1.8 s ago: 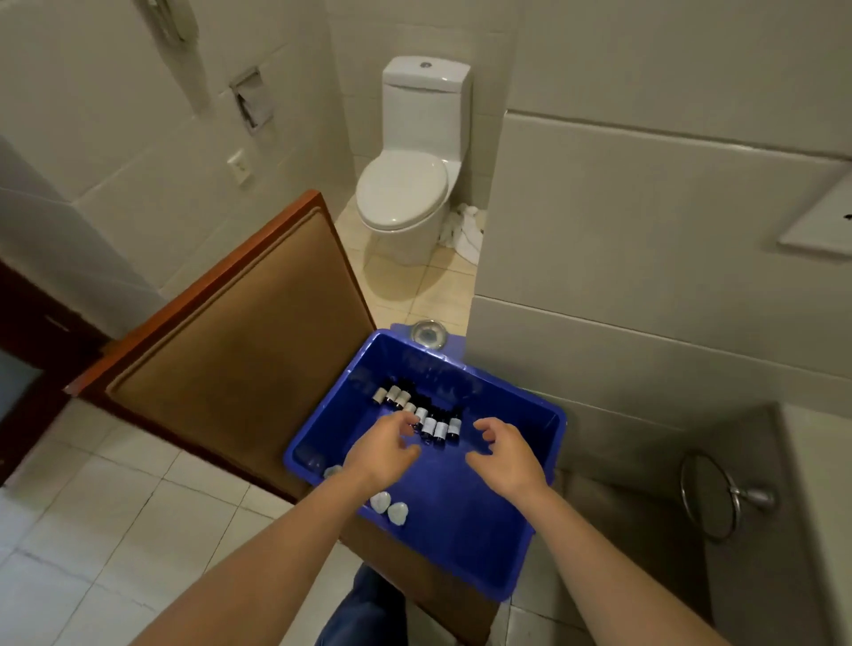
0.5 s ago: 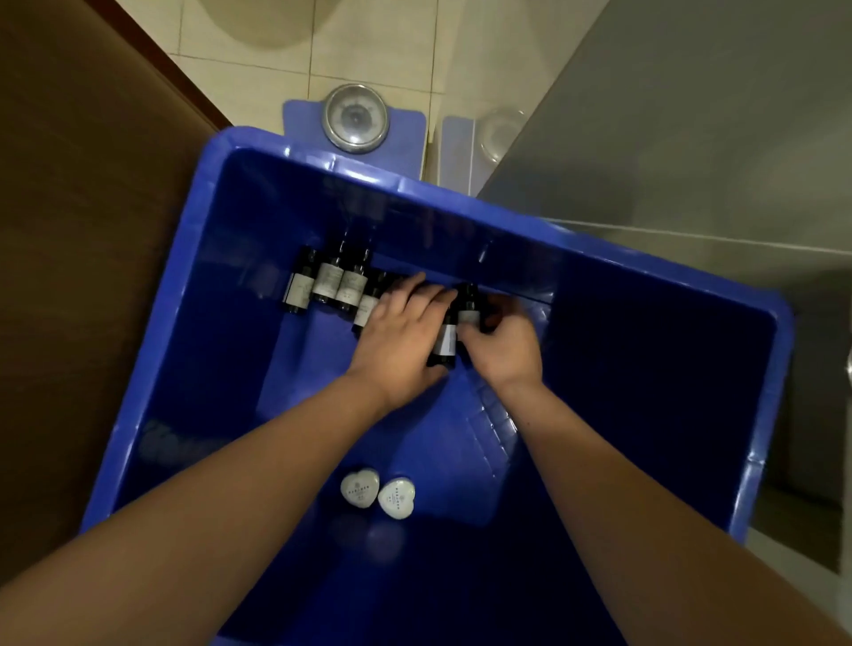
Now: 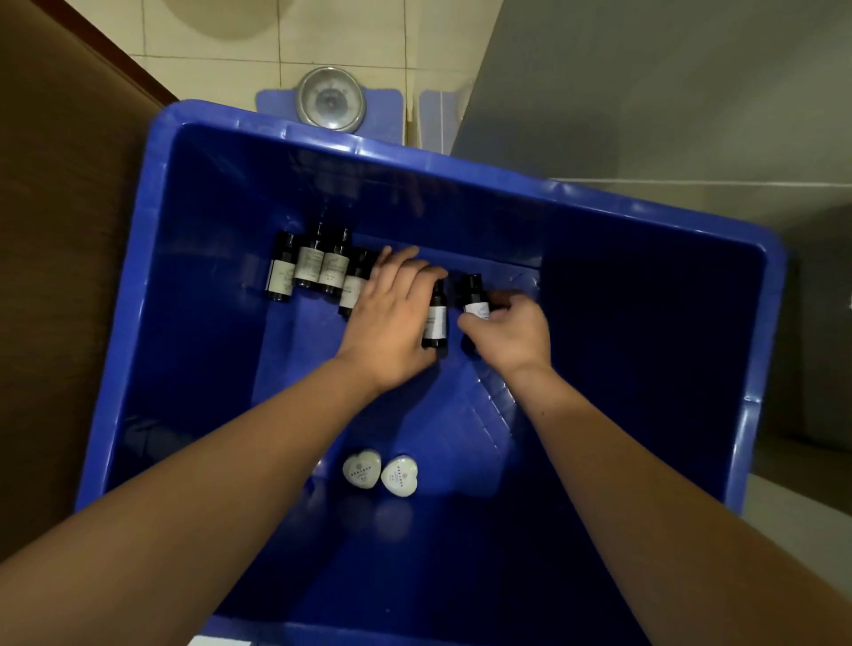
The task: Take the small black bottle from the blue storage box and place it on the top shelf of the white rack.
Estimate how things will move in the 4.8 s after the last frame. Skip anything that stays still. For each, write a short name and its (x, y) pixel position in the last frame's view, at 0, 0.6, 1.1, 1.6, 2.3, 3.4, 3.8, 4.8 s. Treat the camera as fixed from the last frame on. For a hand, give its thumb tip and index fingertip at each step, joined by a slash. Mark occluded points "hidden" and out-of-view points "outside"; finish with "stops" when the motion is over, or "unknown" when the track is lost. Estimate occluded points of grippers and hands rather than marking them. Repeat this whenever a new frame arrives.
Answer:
small black bottle with white label: (475, 310) (544, 392) outside hidden hidden hidden hidden hidden
small black bottle with white label: (435, 318) (468, 384) outside hidden hidden hidden hidden hidden
left hand: (432, 343)/(434, 270) (490, 436)/(481, 336) outside unknown
right hand: (463, 318)/(474, 306) (521, 410)/(535, 395) outside unknown

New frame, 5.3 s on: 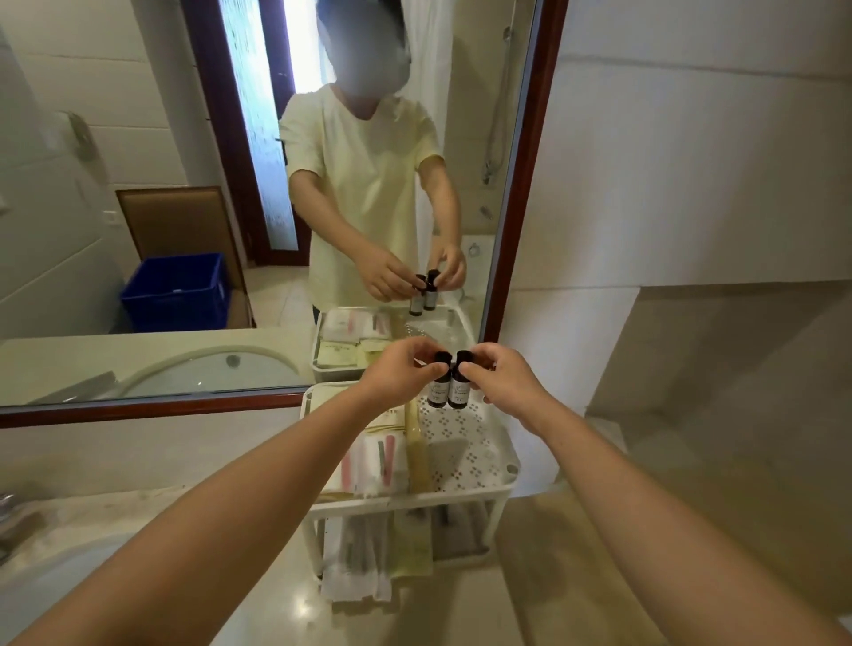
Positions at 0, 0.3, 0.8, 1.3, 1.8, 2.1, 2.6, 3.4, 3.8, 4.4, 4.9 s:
small black bottle with white label: (461, 381) (451, 382) (443, 381) (444, 378) (444, 378) (444, 378) (444, 378) hidden hidden hidden hidden
left hand: (445, 366)/(447, 357) (439, 370)/(435, 359) (427, 370)/(425, 359) (420, 370)/(418, 345) (370, 400)/(366, 388) (263, 458)/(256, 441) outside unknown
right hand: (462, 361)/(460, 354) (450, 367)/(449, 359) (439, 367)/(438, 358) (455, 378)/(452, 351) (418, 392)/(411, 381) (322, 460)/(312, 443) outside unknown

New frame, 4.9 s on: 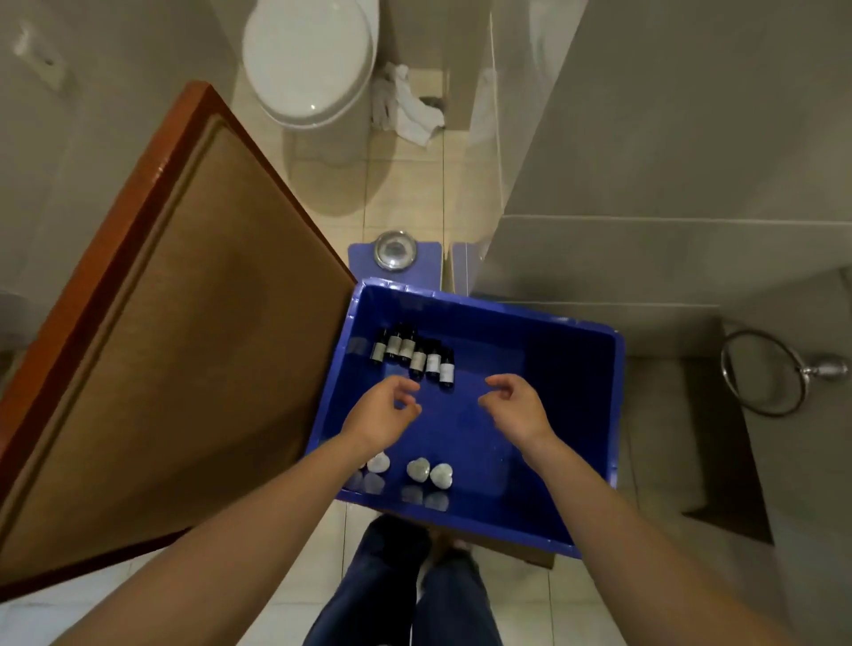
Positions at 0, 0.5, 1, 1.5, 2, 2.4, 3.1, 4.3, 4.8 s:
small black bottle with white label: (446, 369) (446, 369) (446, 365) (460, 375) (471, 394) (492, 417) (661, 564) hidden hidden
small black bottle with white label: (433, 361) (433, 361) (433, 356) (442, 372) (451, 392) (458, 417) (577, 495) hidden hidden
left hand: (417, 403)/(416, 389) (424, 373)/(424, 362) (435, 356)/(431, 330) (438, 374)/(443, 349) (449, 399)/(452, 375) (462, 419)/(462, 393) (598, 489)/(604, 465) unknown
right hand: (483, 400)/(486, 385) (459, 379)/(463, 368) (440, 370)/(458, 356) (455, 385)/(464, 367) (461, 406)/(472, 395) (477, 421)/(487, 408) (652, 529)/(645, 537) unknown

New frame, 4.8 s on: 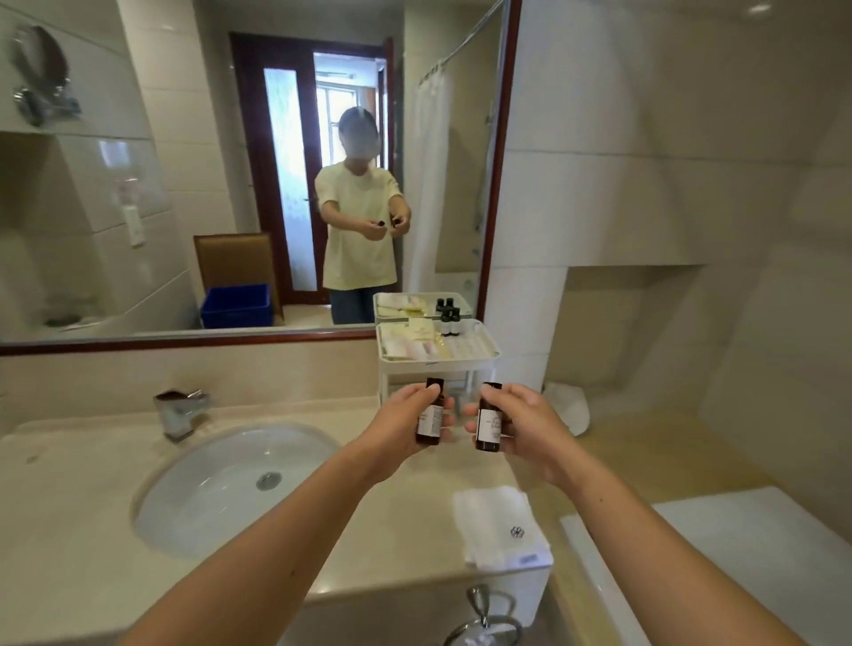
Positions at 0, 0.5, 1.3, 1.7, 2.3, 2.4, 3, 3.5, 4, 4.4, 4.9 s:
small black bottle with white label: (489, 418) (492, 338) (489, 312) (481, 312) (474, 319) (474, 319) (475, 320) (477, 320) (478, 320) (478, 320) hidden
small black bottle with white label: (430, 413) (449, 339) (473, 309) (470, 314) (465, 318) (464, 318) (466, 319) (466, 319) (466, 319) (466, 319) hidden
left hand: (439, 389)/(448, 394) (452, 320)/(466, 323) (476, 302)/(474, 296) (474, 305)/(471, 299) (469, 307)/(468, 300) (469, 307)/(468, 299) (460, 310)/(462, 305) (446, 308)/(445, 304) (389, 336)/(386, 329) (289, 419)/(284, 408) outside
right hand: (479, 387)/(479, 397) (487, 315)/(491, 323) (486, 302)/(488, 303) (477, 307)/(480, 306) (471, 316)/(472, 313) (471, 316)/(472, 312) (472, 316)/(473, 310) (456, 299)/(458, 294) (410, 327)/(408, 322) (323, 409)/(316, 401) outside

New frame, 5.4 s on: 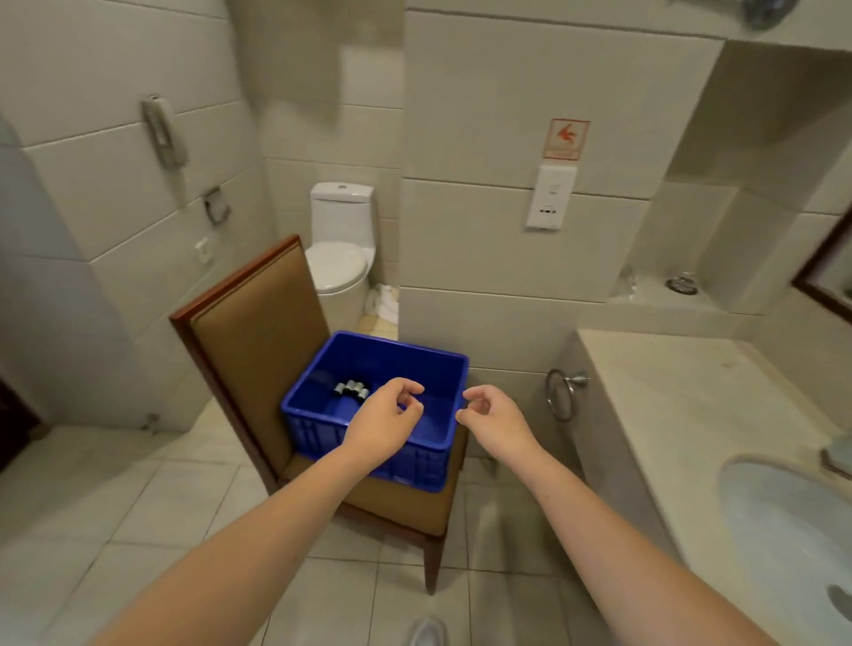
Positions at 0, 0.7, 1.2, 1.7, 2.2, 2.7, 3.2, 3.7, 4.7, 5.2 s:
small black bottle with beige label: (362, 393) (362, 393) (362, 393) (362, 393) (362, 393) (365, 393) (370, 402) (373, 409) (404, 354) (433, 353)
small black bottle with beige label: (358, 386) (358, 386) (358, 386) (358, 386) (358, 386) (361, 387) (362, 399) (363, 402) (378, 351) (411, 349)
left hand: (419, 399)/(422, 388) (343, 350)/(344, 342) (343, 351)/(342, 345) (342, 374)/(340, 370) (350, 386)/(351, 379) (357, 389)/(358, 381) (361, 394)/(359, 395) (365, 396)/(364, 396) (386, 345)/(382, 349) (418, 329)/(424, 337)
right hand: (455, 409)/(461, 390) (379, 344)/(382, 337) (373, 346)/(379, 344) (364, 373)/(370, 374) (369, 387)/(374, 389) (370, 389)/(371, 385) (367, 394)/(367, 396) (370, 401)/(368, 399) (396, 347)/(396, 354) (440, 336)/(435, 343)

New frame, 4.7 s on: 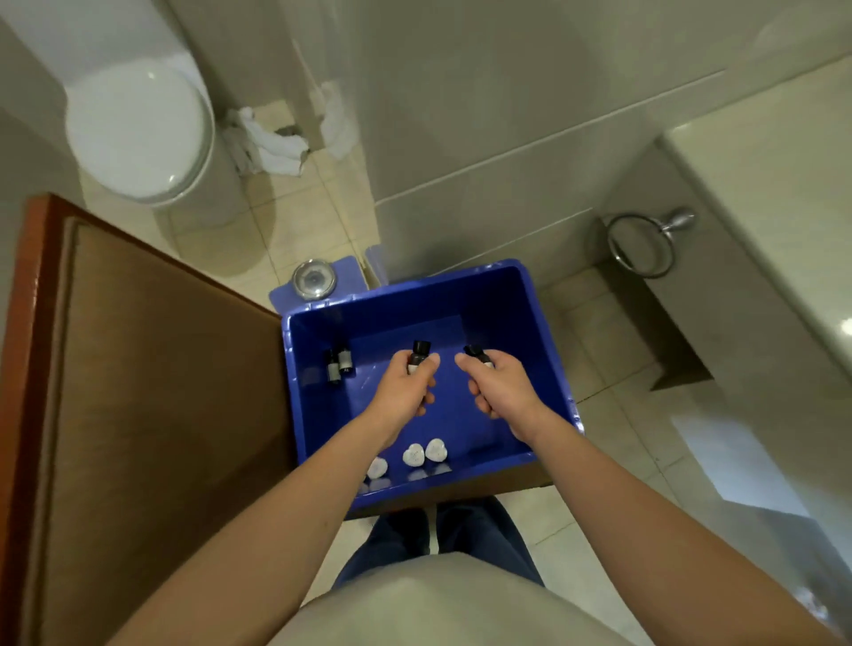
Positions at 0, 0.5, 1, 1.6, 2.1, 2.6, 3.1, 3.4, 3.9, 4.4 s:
small black bottle with beige label: (479, 360) (595, 395) (831, 491) outside outside outside outside hidden outside outside
small black bottle with beige label: (417, 361) (516, 373) (728, 428) outside outside outside outside outside outside outside
left hand: (433, 354)/(429, 361) (533, 350)/(533, 343) (802, 422)/(777, 418) outside outside outside unknown
right hand: (459, 355)/(470, 372) (602, 362)/(583, 366) outside/(835, 450) outside outside outside unknown

